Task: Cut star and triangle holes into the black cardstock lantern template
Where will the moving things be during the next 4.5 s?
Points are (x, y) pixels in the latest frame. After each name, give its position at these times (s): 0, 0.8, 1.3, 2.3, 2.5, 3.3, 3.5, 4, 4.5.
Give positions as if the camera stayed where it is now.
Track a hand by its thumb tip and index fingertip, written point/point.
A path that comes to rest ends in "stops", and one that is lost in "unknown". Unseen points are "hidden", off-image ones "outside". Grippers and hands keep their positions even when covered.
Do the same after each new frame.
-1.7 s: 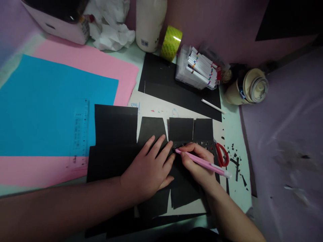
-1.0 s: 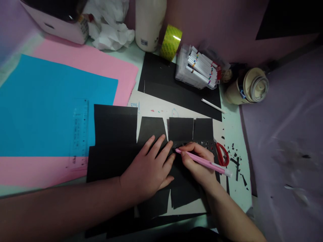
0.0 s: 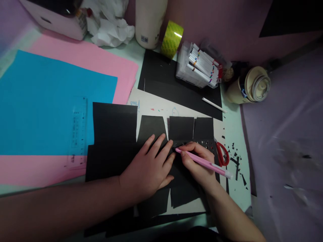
pink craft knife: (203, 163) (205, 162) (204, 162) (209, 160) (215, 155) (205, 148) (204, 149) (204, 148) (204, 146)
right hand: (182, 152)/(179, 152) (184, 151)/(181, 153) (182, 152)/(179, 152) (188, 152)/(188, 146) (190, 153)/(189, 146) (184, 150)/(185, 149) (184, 149)/(185, 149) stops

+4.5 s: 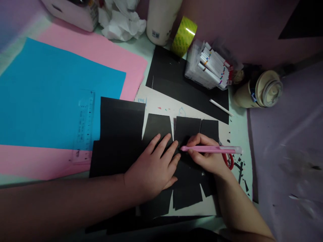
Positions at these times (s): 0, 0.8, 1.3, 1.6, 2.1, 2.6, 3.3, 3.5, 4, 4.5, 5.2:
pink craft knife: (211, 149) (211, 150) (212, 149) (212, 149) (212, 149) (212, 150) (214, 149) (237, 160) (217, 166) (209, 171) (208, 171)
right hand: (188, 149)/(190, 150) (189, 150)/(191, 150) (189, 149)/(192, 149) (189, 149)/(191, 149) (189, 149)/(192, 150) (189, 149)/(192, 150) (189, 148)/(193, 150) (206, 149)/(204, 148) (193, 149)/(193, 151) (188, 151)/(189, 151) (186, 152)/(186, 152)

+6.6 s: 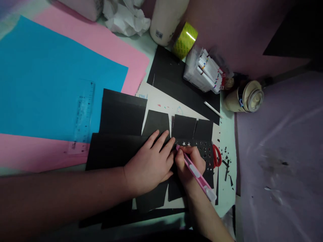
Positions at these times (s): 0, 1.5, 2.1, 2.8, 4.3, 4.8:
pink craft knife: (196, 173) (198, 169) (197, 172) (203, 171) (203, 159) (202, 165)
right hand: (179, 150)/(179, 152) (181, 147)/(180, 148) (180, 149)/(179, 152) (185, 150)/(183, 152) (184, 144)/(185, 148) (182, 148)/(186, 153)

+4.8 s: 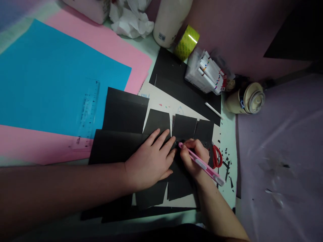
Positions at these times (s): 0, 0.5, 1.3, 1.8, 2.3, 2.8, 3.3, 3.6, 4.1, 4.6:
pink craft knife: (201, 163) (208, 155) (220, 163) (214, 162) (209, 161) (210, 160) (210, 161) (210, 160) (215, 159) (197, 156)
black cardstock lantern template: (153, 160) (153, 160) (159, 162) stops
right hand: (182, 147)/(186, 152) (191, 140)/(193, 145) (198, 153)/(197, 148) (197, 155)/(193, 152) (194, 155)/(189, 151) (194, 155)/(190, 151) (193, 155)/(190, 151) (193, 154)/(189, 151) (199, 153)/(195, 149) (187, 150)/(187, 145)

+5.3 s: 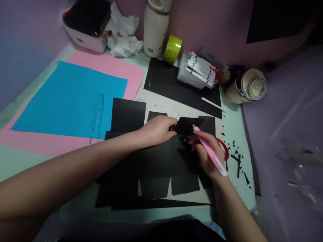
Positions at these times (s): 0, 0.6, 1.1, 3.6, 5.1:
pink craft knife: (209, 151) (206, 157) (204, 156) hidden hidden
black cardstock lantern template: (158, 157) (158, 159) (158, 159) (172, 167) (169, 175)
left hand: (174, 132)/(172, 132) (174, 136)/(174, 135) (174, 135)/(173, 136) (187, 138)/(187, 129) (189, 131)/(180, 135)
right hand: (195, 144)/(194, 133) (192, 151)/(190, 149) (191, 150)/(189, 147) unknown

